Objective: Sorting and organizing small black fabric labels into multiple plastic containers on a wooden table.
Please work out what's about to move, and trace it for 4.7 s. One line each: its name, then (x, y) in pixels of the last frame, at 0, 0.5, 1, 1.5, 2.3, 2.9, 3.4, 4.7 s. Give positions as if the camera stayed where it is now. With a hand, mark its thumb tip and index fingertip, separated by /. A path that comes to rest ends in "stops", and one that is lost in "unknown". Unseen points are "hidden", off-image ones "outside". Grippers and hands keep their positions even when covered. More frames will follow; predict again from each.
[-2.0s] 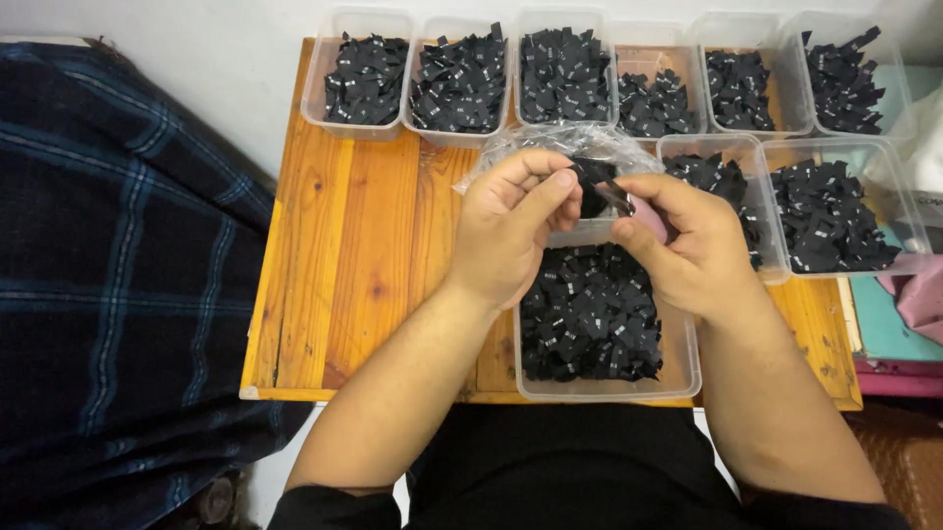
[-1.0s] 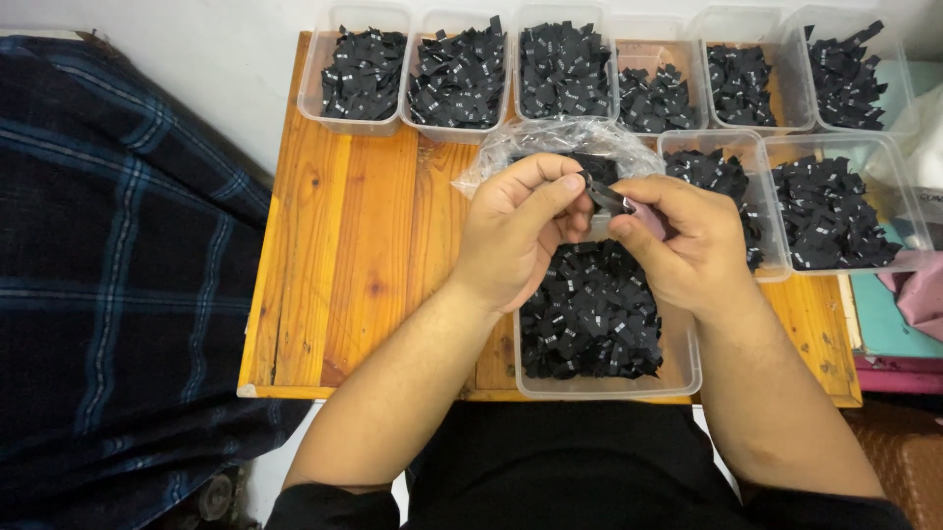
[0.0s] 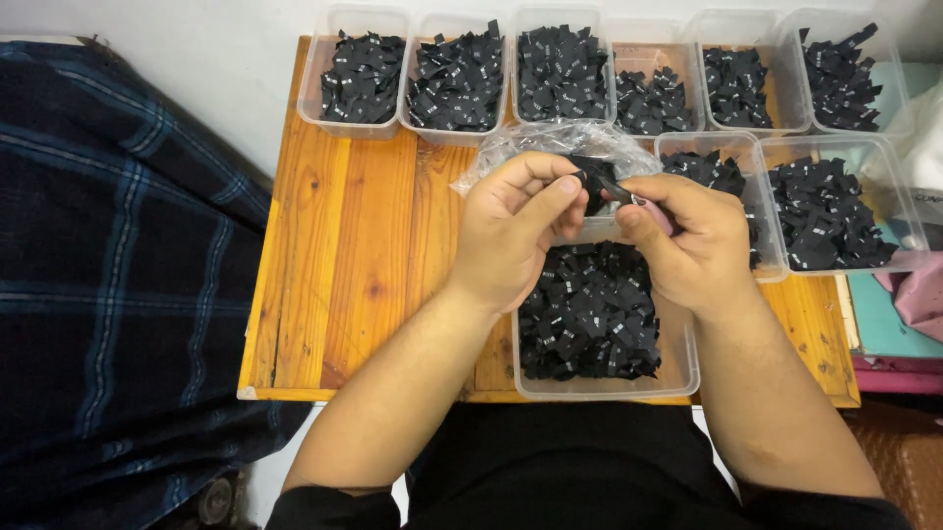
pink-handled thread snips: (638, 203) (644, 195) (630, 206) (629, 204) (628, 206) (628, 206) (629, 207) (732, 174)
small black fabric label: (582, 178) (585, 179) (584, 179) (583, 178) (587, 179) (588, 182) (590, 183) (667, 180)
left hand: (572, 185)/(579, 174) (579, 183)/(577, 168) (577, 179)/(580, 169) (573, 178)/(576, 166) (579, 179)/(583, 171) (582, 184)/(586, 172) (583, 183)/(587, 171) (617, 252)/(632, 246)
right hand: (619, 203)/(616, 199) (636, 195)/(621, 190) (622, 204)/(606, 202) (619, 201)/(606, 203) (622, 203)/(607, 205) (620, 203)/(605, 205) (621, 201)/(605, 206) (690, 183)/(697, 190)

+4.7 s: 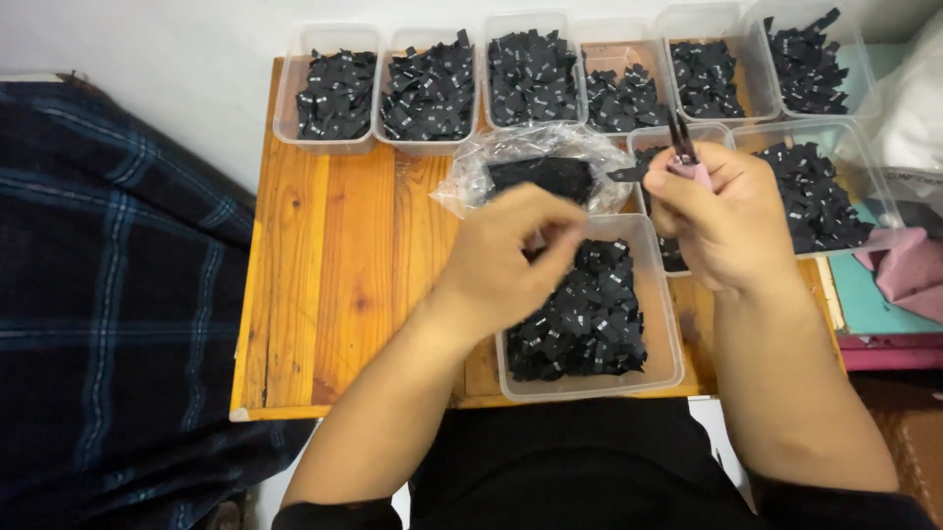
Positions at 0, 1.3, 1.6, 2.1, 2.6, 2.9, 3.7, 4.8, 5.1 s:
pink-handled thread snips: (688, 163) (694, 199) (669, 216) (651, 222) (638, 229) (659, 220) (745, 211) (666, 240) (666, 228)
small black fabric label: hidden hidden (599, 236) (598, 230) (580, 220) (601, 210) hidden hidden hidden
left hand: (583, 249)/(598, 242) (585, 273)/(587, 275) (581, 234)/(591, 233) (592, 230)/(601, 211) (580, 223)/(567, 173) (574, 226)/(579, 199) (560, 271)/(590, 266) (589, 241)/(590, 218) (590, 235)/(582, 218)
right hand: (650, 176)/(657, 181) (656, 218)/(645, 208) (624, 232)/(621, 244) (602, 248)/(602, 237) (579, 245)/(584, 239) (614, 229)/(621, 225) (706, 216)/(752, 249) (597, 238)/(598, 224) (599, 233)/(599, 218)

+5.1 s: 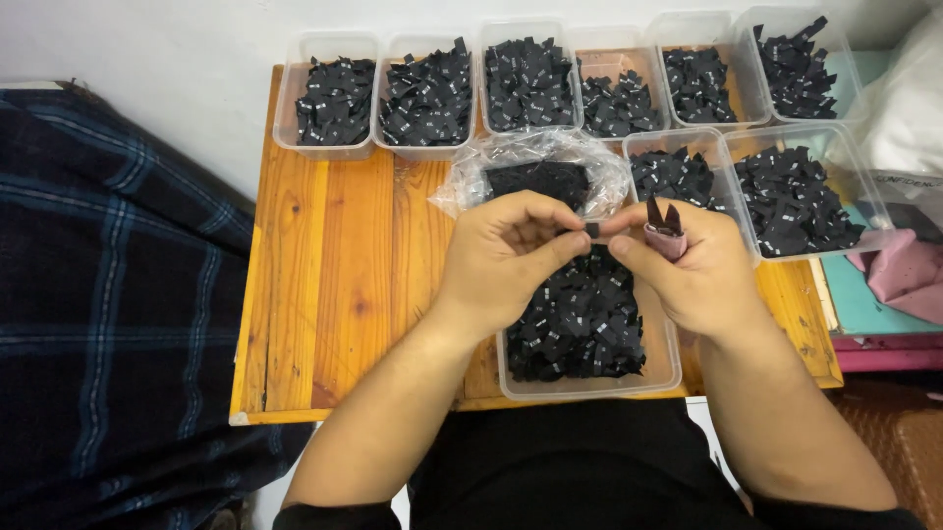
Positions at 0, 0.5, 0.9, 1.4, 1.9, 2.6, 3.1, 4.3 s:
pink-handled thread snips: (665, 233) (663, 231) (634, 219) (614, 245) (612, 248) (619, 240) (616, 240) (609, 221)
left hand: (590, 239)/(582, 222) (590, 234)/(590, 218) (573, 219)/(577, 213) (569, 221)/(574, 218) (573, 224)/(577, 222) (574, 225)/(574, 215) (583, 229)/(580, 223) (576, 220)/(579, 211)
right hand: (599, 237)/(598, 222) (598, 238)/(602, 226) (624, 225)/(589, 229) (610, 240)/(591, 241) (608, 251)/(591, 244) (606, 239)/(598, 239) (606, 237)/(594, 239) (617, 223)/(601, 242)

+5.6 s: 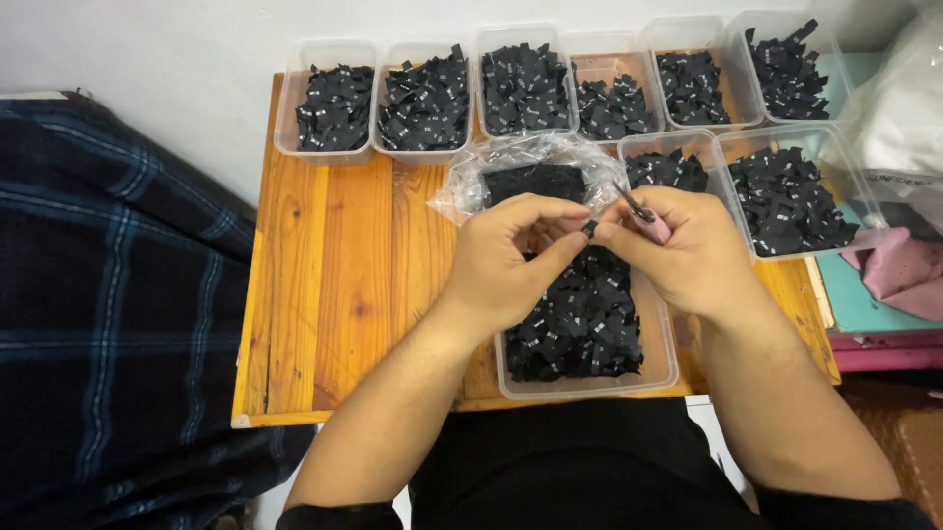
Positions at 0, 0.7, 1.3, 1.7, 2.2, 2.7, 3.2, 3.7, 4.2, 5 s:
pink-handled thread snips: (645, 218) (622, 213) (627, 206) (605, 198) (582, 219) (581, 216) (578, 215) (594, 196) (582, 211) (578, 211)
small black fabric label: (589, 228) (569, 208) (569, 216) (557, 198) (552, 192) (554, 194) (553, 194) (545, 184) stops
left hand: (584, 233)/(586, 211) (559, 204)/(550, 196) (565, 215)/(566, 199) (542, 191)/(547, 184) (543, 189)/(545, 183) (547, 193)/(548, 184) (546, 191)/(548, 186) (536, 188)/(540, 176) (539, 188)/(539, 182) (540, 191)/(541, 186)
right hand: (598, 229)/(601, 224) (577, 232)/(580, 217) (582, 213)/(583, 204) (609, 204)/(578, 217) (590, 215)/(571, 236) (587, 212)/(572, 233) (583, 207)/(568, 234) (600, 191)/(588, 212) (588, 208)/(575, 228) (583, 209)/(572, 231)

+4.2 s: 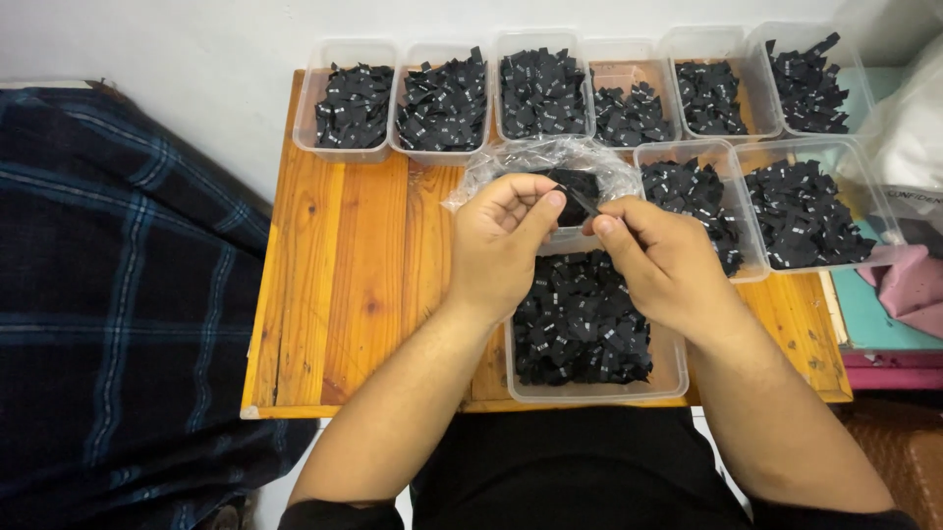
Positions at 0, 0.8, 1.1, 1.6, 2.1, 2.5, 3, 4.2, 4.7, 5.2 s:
pink-handled thread snips: (600, 216) (596, 216) (600, 214) (597, 220) (631, 196) (647, 181) (683, 173) (694, 180) (676, 187) (625, 229)
small black fabric label: (561, 190) (562, 190) (560, 189) (561, 192) (581, 204) (584, 193) hidden hidden hidden hidden
left hand: (558, 191)/(558, 186) (560, 195)/(560, 190) (556, 191)/(558, 187) (560, 193)/(560, 186) (572, 208)/(579, 194) (562, 201)/(561, 171) (519, 162)/(506, 140) (528, 268)/(527, 291) (517, 265)/(524, 282) (569, 253)/(557, 256)
right hand: (606, 213)/(591, 233) (602, 215)/(589, 235) (610, 205)/(593, 230) (606, 218)/(592, 231) (593, 205)/(596, 199) (598, 191)/(605, 193) (642, 176)/(637, 167) (658, 181)/(634, 179) (637, 198)/(614, 196) (589, 275)/(591, 256)

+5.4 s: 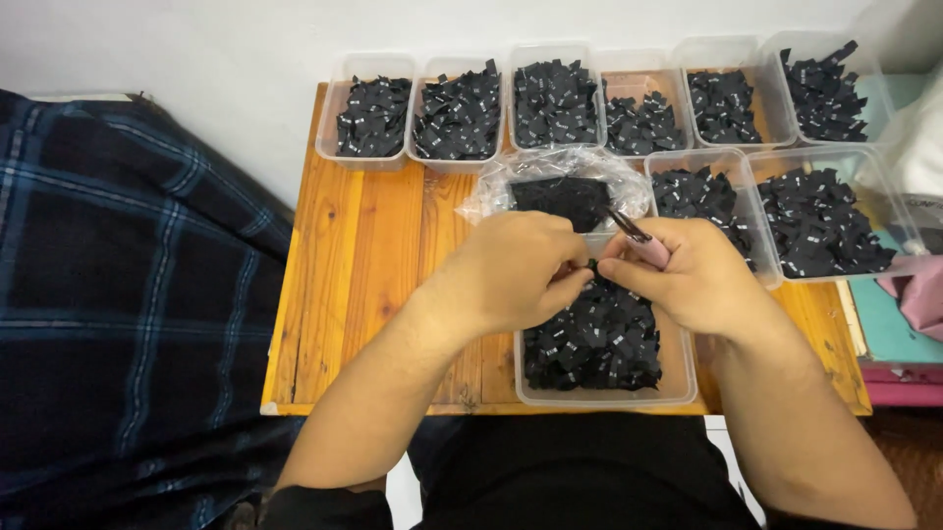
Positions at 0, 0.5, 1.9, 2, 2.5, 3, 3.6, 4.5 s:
pink-handled thread snips: (644, 243) (657, 211) (623, 224) (624, 224) (659, 201) (670, 209) (683, 220) (645, 213)
small black fabric label: (592, 266) (613, 241) (592, 200) (593, 200) (585, 204) (600, 223) (626, 221) (585, 203)
left hand: (580, 275)/(576, 279) (615, 248)/(619, 224) (588, 201)/(591, 192) (590, 201)/(593, 192) (579, 208)/(586, 175) (592, 222)/(606, 206) (612, 234)/(628, 210) (584, 205)/(591, 181)
right hand: (602, 262)/(600, 253) (612, 240)/(621, 249) (623, 220)/(602, 226) (622, 214)/(601, 226) (653, 212)/(630, 200) (645, 213)/(634, 196) (633, 224)/(638, 219) (643, 220)/(616, 228)

